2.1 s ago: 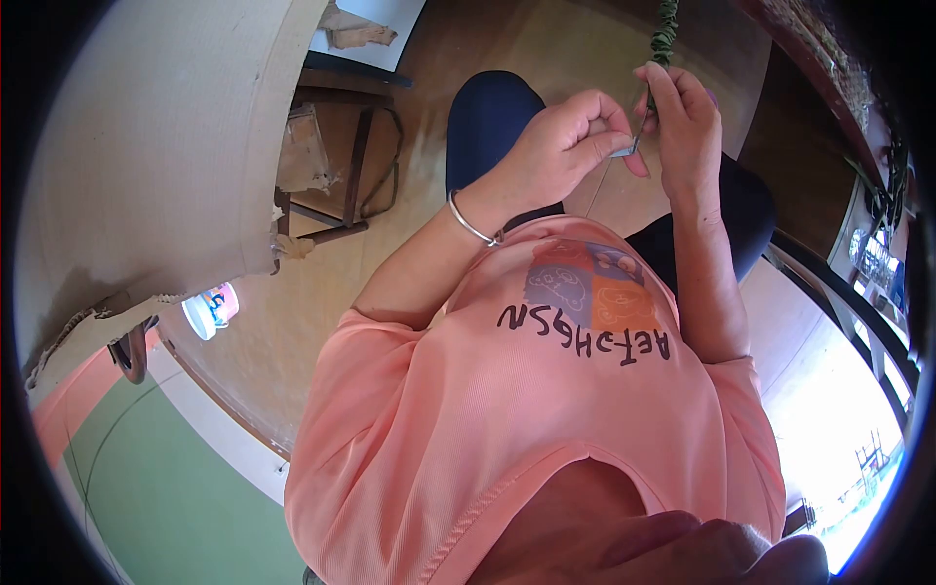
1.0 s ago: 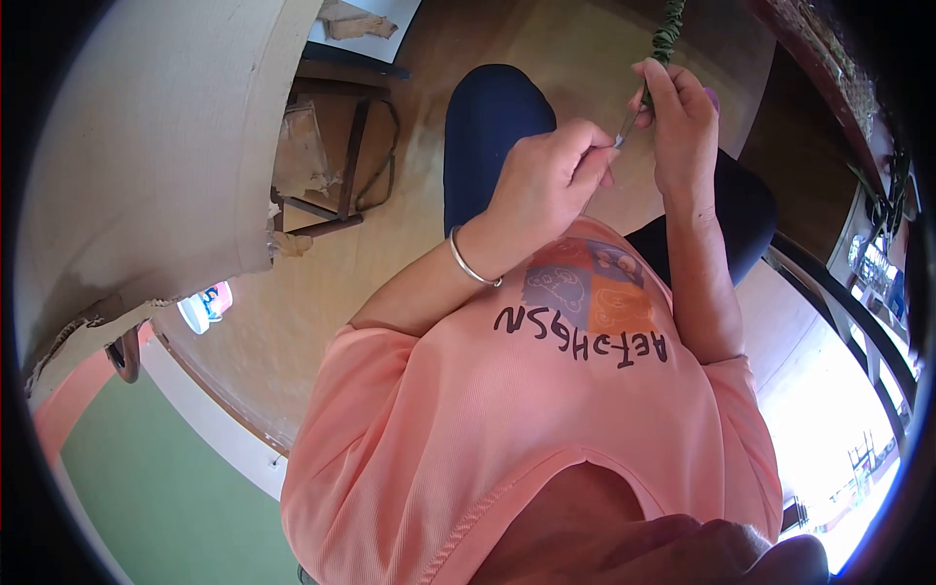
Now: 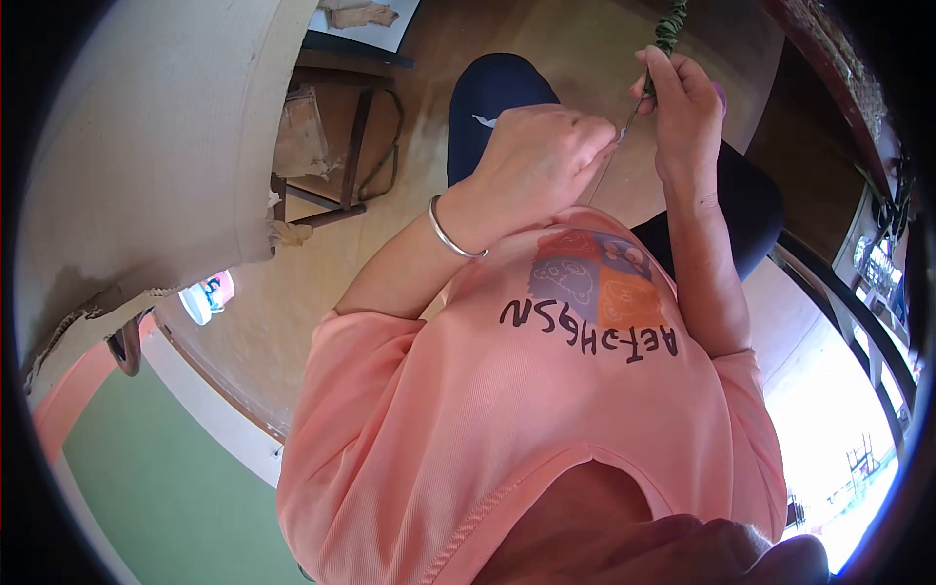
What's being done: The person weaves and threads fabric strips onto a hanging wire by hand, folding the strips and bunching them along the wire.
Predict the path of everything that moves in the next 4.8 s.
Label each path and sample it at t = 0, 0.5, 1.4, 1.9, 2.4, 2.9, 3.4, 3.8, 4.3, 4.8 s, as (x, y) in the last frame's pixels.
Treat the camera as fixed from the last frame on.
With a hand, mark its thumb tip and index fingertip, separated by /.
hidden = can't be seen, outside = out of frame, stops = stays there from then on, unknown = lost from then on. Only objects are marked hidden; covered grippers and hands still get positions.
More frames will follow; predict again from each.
green fabric sleeve: (668, 32) (676, 30) (672, 37) (673, 39) (675, 46) (670, 55) (661, 53) (652, 57) (605, 82) (626, 88)
white elastic strip: (617, 136) (612, 141) (602, 150) (600, 156) (605, 158) (603, 156) (594, 155) (604, 148) (534, 194) (543, 242)
left hand: (598, 144)/(591, 143) (622, 141)/(629, 149) (625, 151)/(629, 157) (626, 151)/(630, 158) (626, 152)/(627, 160) (624, 152)/(623, 161) (620, 153)/(620, 166) (595, 167)/(612, 183) (488, 249)/(517, 225) (502, 314)/(538, 289)
right hand: (653, 57)/(637, 65) (661, 56)/(641, 59) (649, 108)/(626, 119) (646, 105)/(640, 133) (646, 115)/(658, 140) (643, 135)/(650, 156) (629, 120)/(636, 149) (613, 129)/(623, 156) (567, 143)/(569, 170) (591, 159)/(583, 184)

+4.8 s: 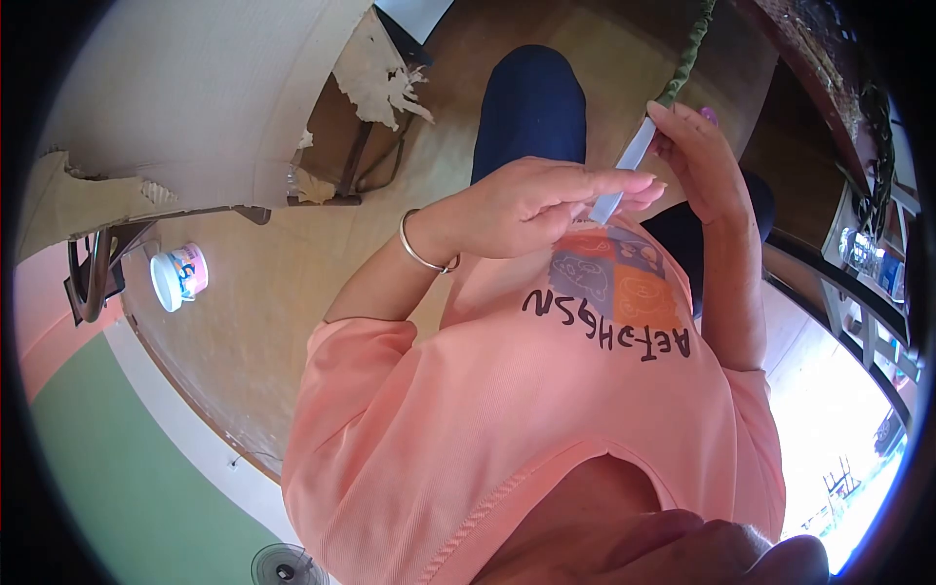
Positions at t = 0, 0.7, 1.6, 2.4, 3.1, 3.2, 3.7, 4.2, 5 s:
green fabric sleeve: (689, 56) (671, 46) (539, 104) (533, 134) (519, 159) (503, 176) (492, 173) (527, 154) (592, 137)
white elastic strip: (626, 164) (588, 169) hidden hidden hidden hidden (618, 45) (614, 90) (634, 85)
thin metal wire: hidden hidden outside outside outside (691, 3) outside (673, 21) (675, 33)
left hand: (595, 220)/(639, 187) (545, 242)/(573, 245) (354, 332)/(382, 340) (367, 328)/(398, 337) (376, 320)/(409, 328) (380, 319)/(413, 327) (372, 298)/(406, 312) (542, 28)/(565, 53) (618, 108)/(615, 118)
right hand: (659, 107)/(648, 131) (634, 107)/(626, 131) (436, 233)/(440, 261) (505, 142)/(481, 174) (631, 25)/(582, 46) (575, 66)/(538, 93) (575, 72)/(538, 87) (560, 134)/(545, 160) (661, 50)/(640, 59)

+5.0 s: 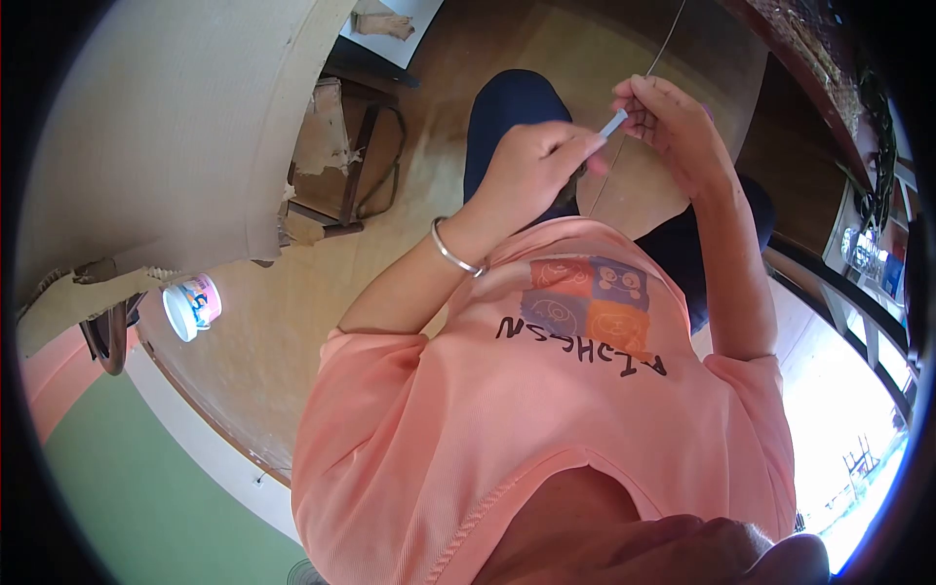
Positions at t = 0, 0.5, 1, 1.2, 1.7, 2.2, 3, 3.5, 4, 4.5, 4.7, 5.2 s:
green fabric sleeve: (570, 187) (602, 130) hidden hidden hidden hidden (667, 143) (667, 157) (667, 173) (720, 165) (700, 185) (671, 184)
white elastic strip: (613, 124) (624, 118) (626, 124) (633, 130) (649, 135) (670, 144) (690, 83) (692, 114) (716, 114) (740, 114) (713, 125) (686, 121)
thin metal wire: (654, 64) (660, 74) (668, 80) (669, 83) (673, 85) (681, 85) (670, 47) stops
left hand: (595, 155)/(594, 162) (628, 134)/(626, 113) (630, 135)/(631, 125) (631, 134)/(635, 126) (642, 135)/(648, 130) (660, 143)/(664, 139) (693, 86)/(683, 66) (681, 165)/(668, 127) (678, 147)/(658, 55) (680, 158)/(682, 141) (670, 160)/(673, 169) (696, 156)/(670, 147)
right hand: (641, 81)/(618, 92) (652, 82)/(634, 100) (656, 93)/(656, 125) (658, 95)/(661, 130) (668, 103)/(669, 136) (681, 113)/(683, 145) (710, 118)/(704, 145) (701, 103)/(679, 108) (679, 135)/(665, 139) (773, 78)/(756, 87) (762, 80)/(741, 89) (716, 89)/(691, 102)

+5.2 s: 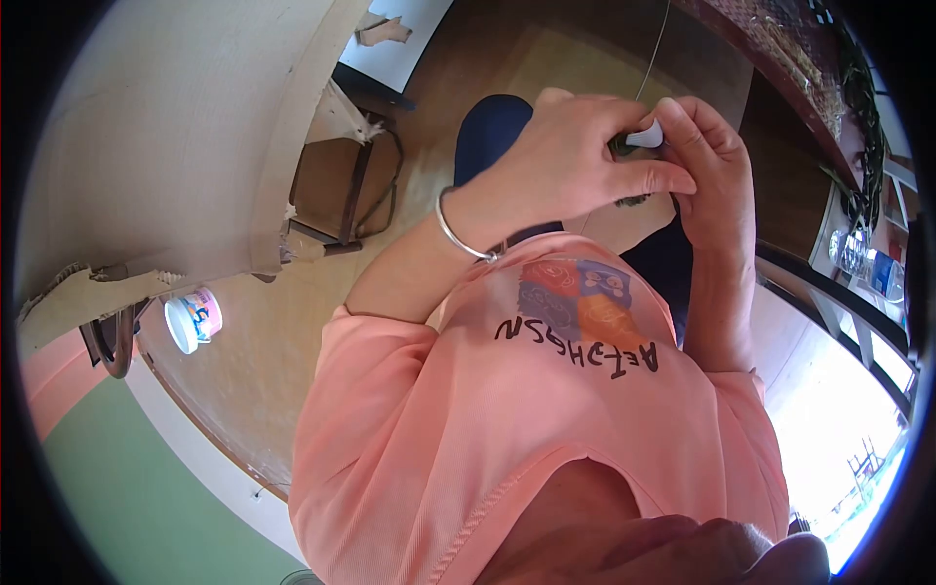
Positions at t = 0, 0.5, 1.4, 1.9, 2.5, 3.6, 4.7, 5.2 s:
green fabric sleeve: (632, 197) (624, 202) (679, 164) (686, 146) hidden hidden hidden hidden
white elastic strip: (645, 137) (682, 160) (701, 170) (728, 141) hidden hidden hidden hidden
green fabric sleeve: hidden hidden hidden hidden hidden hidden (718, 124) (679, 210)
left hand: (655, 170)/(631, 163) (644, 222)/(632, 227) (693, 185)/(676, 198) (725, 133)/(716, 150) (653, 43)/(658, 27) (637, 65)/(652, 66) (720, 104)/(732, 124) (667, 259)/(672, 258)
right hand: (671, 104)/(649, 120) (728, 104)/(710, 113) (707, 176)/(703, 178) (740, 147)/(740, 158) unknown

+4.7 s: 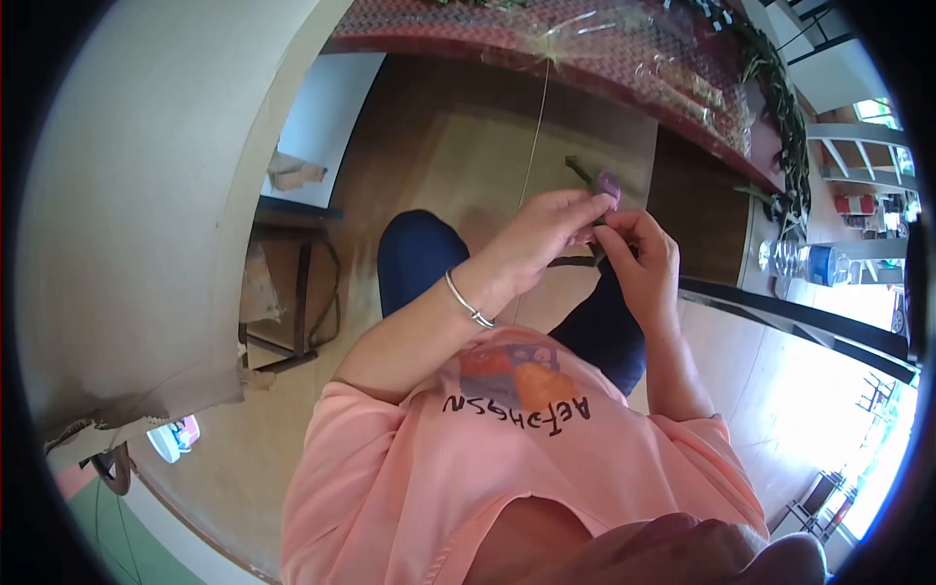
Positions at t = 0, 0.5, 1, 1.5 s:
green fabric sleeve: (597, 219) (571, 311) (538, 290) (549, 289)
left hand: (594, 201)/(612, 213) (564, 362)/(573, 356) (527, 277)/(552, 264) (540, 336)/(542, 320)
right hand: (602, 239)/(603, 234) (577, 221)/(538, 235) (572, 324)/(551, 319) (556, 298)/(550, 285)

